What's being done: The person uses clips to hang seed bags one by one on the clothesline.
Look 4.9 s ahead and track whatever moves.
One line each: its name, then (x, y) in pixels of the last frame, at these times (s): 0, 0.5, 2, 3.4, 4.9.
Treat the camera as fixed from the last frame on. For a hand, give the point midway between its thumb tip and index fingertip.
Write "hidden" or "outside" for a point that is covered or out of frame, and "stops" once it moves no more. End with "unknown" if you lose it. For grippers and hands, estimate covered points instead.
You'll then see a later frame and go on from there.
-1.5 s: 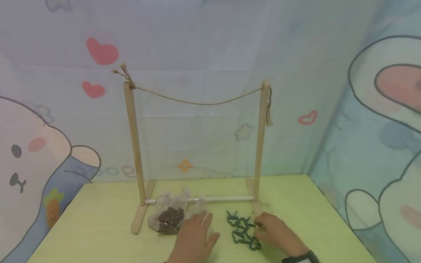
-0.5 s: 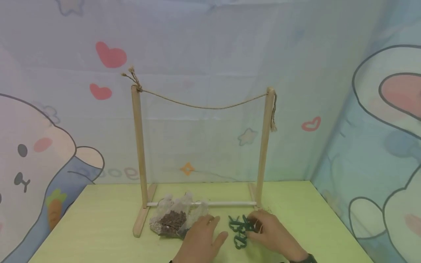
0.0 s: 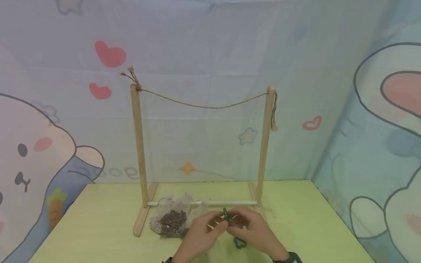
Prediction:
mesh bag of black seeds: (197, 212) (197, 212) (203, 229) (211, 205) (230, 145)
green plastic clip: (227, 218) (220, 217) (236, 214) (246, 183) (248, 105)
left hand: (232, 209) (229, 211) (207, 206) (217, 187) (235, 131)
right hand: (230, 212) (231, 211) (246, 204) (256, 178) (256, 102)

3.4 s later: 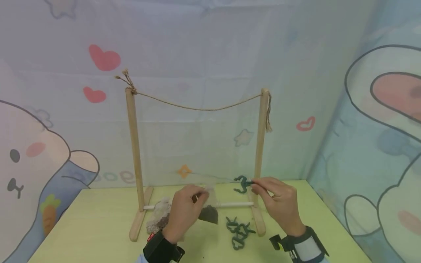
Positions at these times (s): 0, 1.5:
mesh bag of black seeds: (209, 208) (227, 149)
green plastic clip: (243, 184) (244, 107)
left hand: (215, 189) (231, 133)
right hand: (253, 179) (252, 104)

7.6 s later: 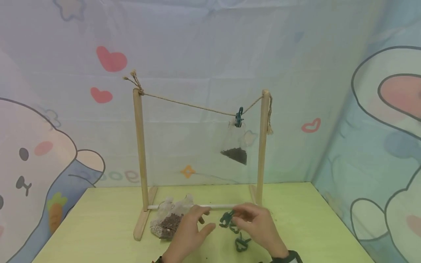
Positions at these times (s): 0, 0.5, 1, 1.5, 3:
mesh bag of brown seeds: (174, 218) (185, 213) (186, 215) (188, 217) (210, 179)
green plastic clip: (228, 220) (230, 216) (231, 220) (231, 220) (234, 150)
left hand: (219, 209) (196, 197) (196, 200) (196, 206) (215, 162)
right hand: (235, 208) (238, 205) (239, 208) (239, 208) (245, 148)

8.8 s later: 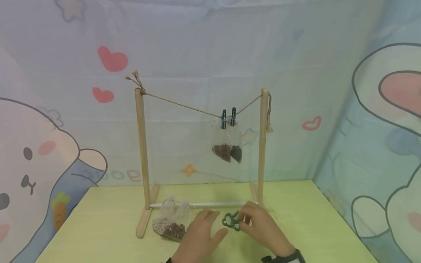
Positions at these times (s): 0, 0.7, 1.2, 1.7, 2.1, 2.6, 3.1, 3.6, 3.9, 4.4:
mesh bag of reddish-brown seeds: (176, 226) (176, 226) (176, 226) (176, 226) (187, 221) (187, 225) (186, 229) (190, 208) (194, 181) (199, 154)
green plastic clip: (231, 221) (220, 219) (221, 216) (228, 212) (228, 210) (229, 213) (230, 211) (233, 176) (228, 149) (220, 114)
left hand: (228, 214) (228, 214) (228, 211) (214, 205) (196, 202) (193, 205) (196, 208) (200, 185) (204, 165) (206, 137)
right hand: (243, 216) (234, 214) (233, 205) (236, 203) (237, 202) (237, 203) (240, 202) (245, 172) (241, 147) (231, 113)

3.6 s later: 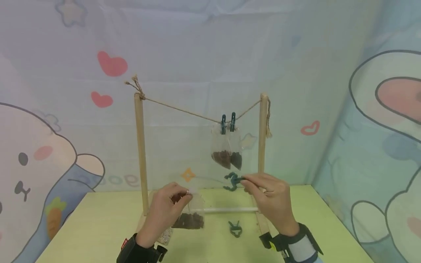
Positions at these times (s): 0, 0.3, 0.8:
mesh bag of reddish-brown seeds: (190, 214) (194, 187) (199, 159)
green plastic clip: (233, 181) (229, 154) (221, 119)
left hand: (199, 190) (204, 169) (205, 142)
right hand: (245, 177) (241, 152) (230, 118)

